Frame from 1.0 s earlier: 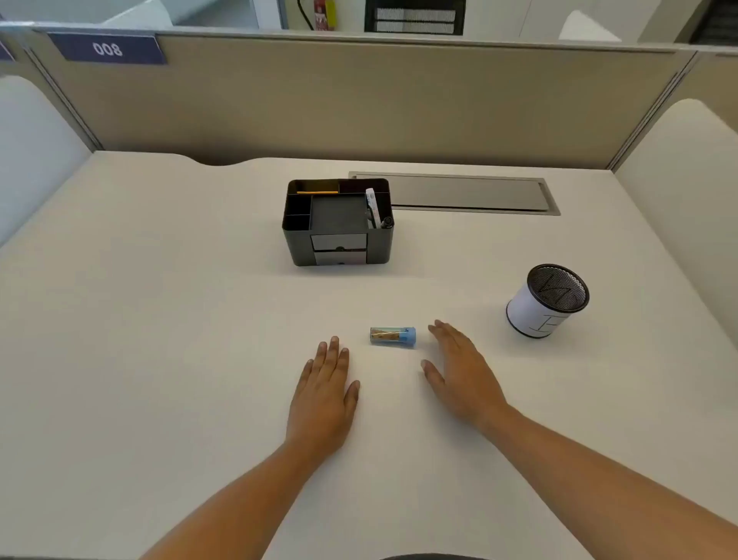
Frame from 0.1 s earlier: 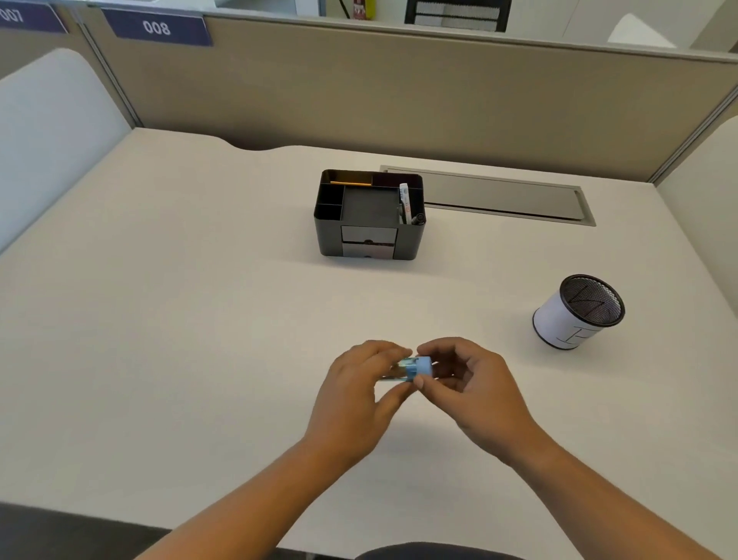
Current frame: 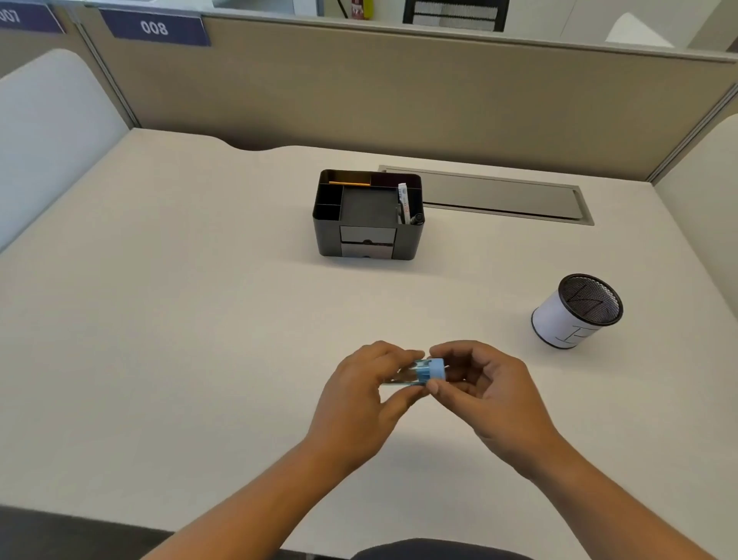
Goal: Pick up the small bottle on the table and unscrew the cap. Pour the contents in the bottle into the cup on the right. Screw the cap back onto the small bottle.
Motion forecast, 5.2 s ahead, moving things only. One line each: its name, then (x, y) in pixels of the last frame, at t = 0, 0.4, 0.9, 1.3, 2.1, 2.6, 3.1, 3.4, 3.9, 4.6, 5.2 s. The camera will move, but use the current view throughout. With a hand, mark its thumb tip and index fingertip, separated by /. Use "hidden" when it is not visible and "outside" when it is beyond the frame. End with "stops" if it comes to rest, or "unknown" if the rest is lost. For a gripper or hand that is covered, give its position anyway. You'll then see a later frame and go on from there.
small clear bottle: (415, 372) (438, 367) (447, 354) (476, 372) (481, 340) (508, 307) (574, 286) (572, 287) (494, 305) (427, 372) (432, 373)
light blue bottle cap: (437, 369) (463, 365) (468, 347) (493, 358) (532, 332) (505, 401) (509, 399) (518, 393) (510, 358) (460, 370) (460, 372)
left hand: (425, 385)/(423, 353) (456, 380)/(448, 352) (461, 365)/(468, 347) (501, 398)/(495, 383) (503, 354)/(490, 351) (518, 318)/(523, 297) (583, 293)/(590, 277) (582, 294)/(593, 280) (498, 314)/(501, 295) (425, 380)/(426, 360) (438, 380)/(436, 362)
right hand: (427, 385)/(431, 357) (451, 376)/(455, 355) (460, 344)/(463, 350) (471, 340)/(505, 376) (536, 295)/(535, 339) (512, 375)/(514, 403) (511, 374)/(513, 404) (509, 374)/(521, 405) (494, 363)/(504, 347) (451, 383)/(451, 358) (453, 386)/(451, 359)

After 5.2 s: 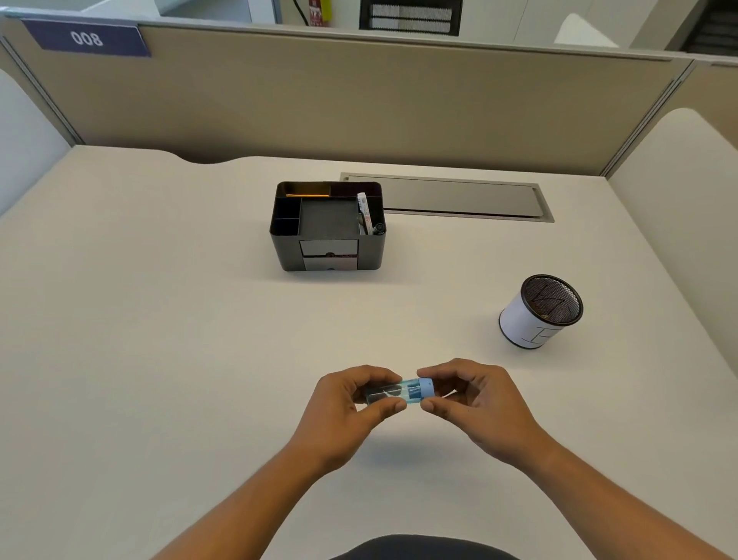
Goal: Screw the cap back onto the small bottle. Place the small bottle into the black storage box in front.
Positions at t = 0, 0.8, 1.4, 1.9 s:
small clear bottle: (398, 391) (377, 326) (328, 223) (329, 228)
light blue bottle cap: (427, 388) (401, 327) (344, 223) (348, 226)
left hand: (403, 399)/(401, 380) (378, 329)/(381, 308) (328, 229)/(328, 213) (334, 240)/(321, 205)
right hand: (420, 403)/(417, 375) (415, 373)/(417, 345) (426, 397)/(426, 373) (426, 399)/(425, 373)

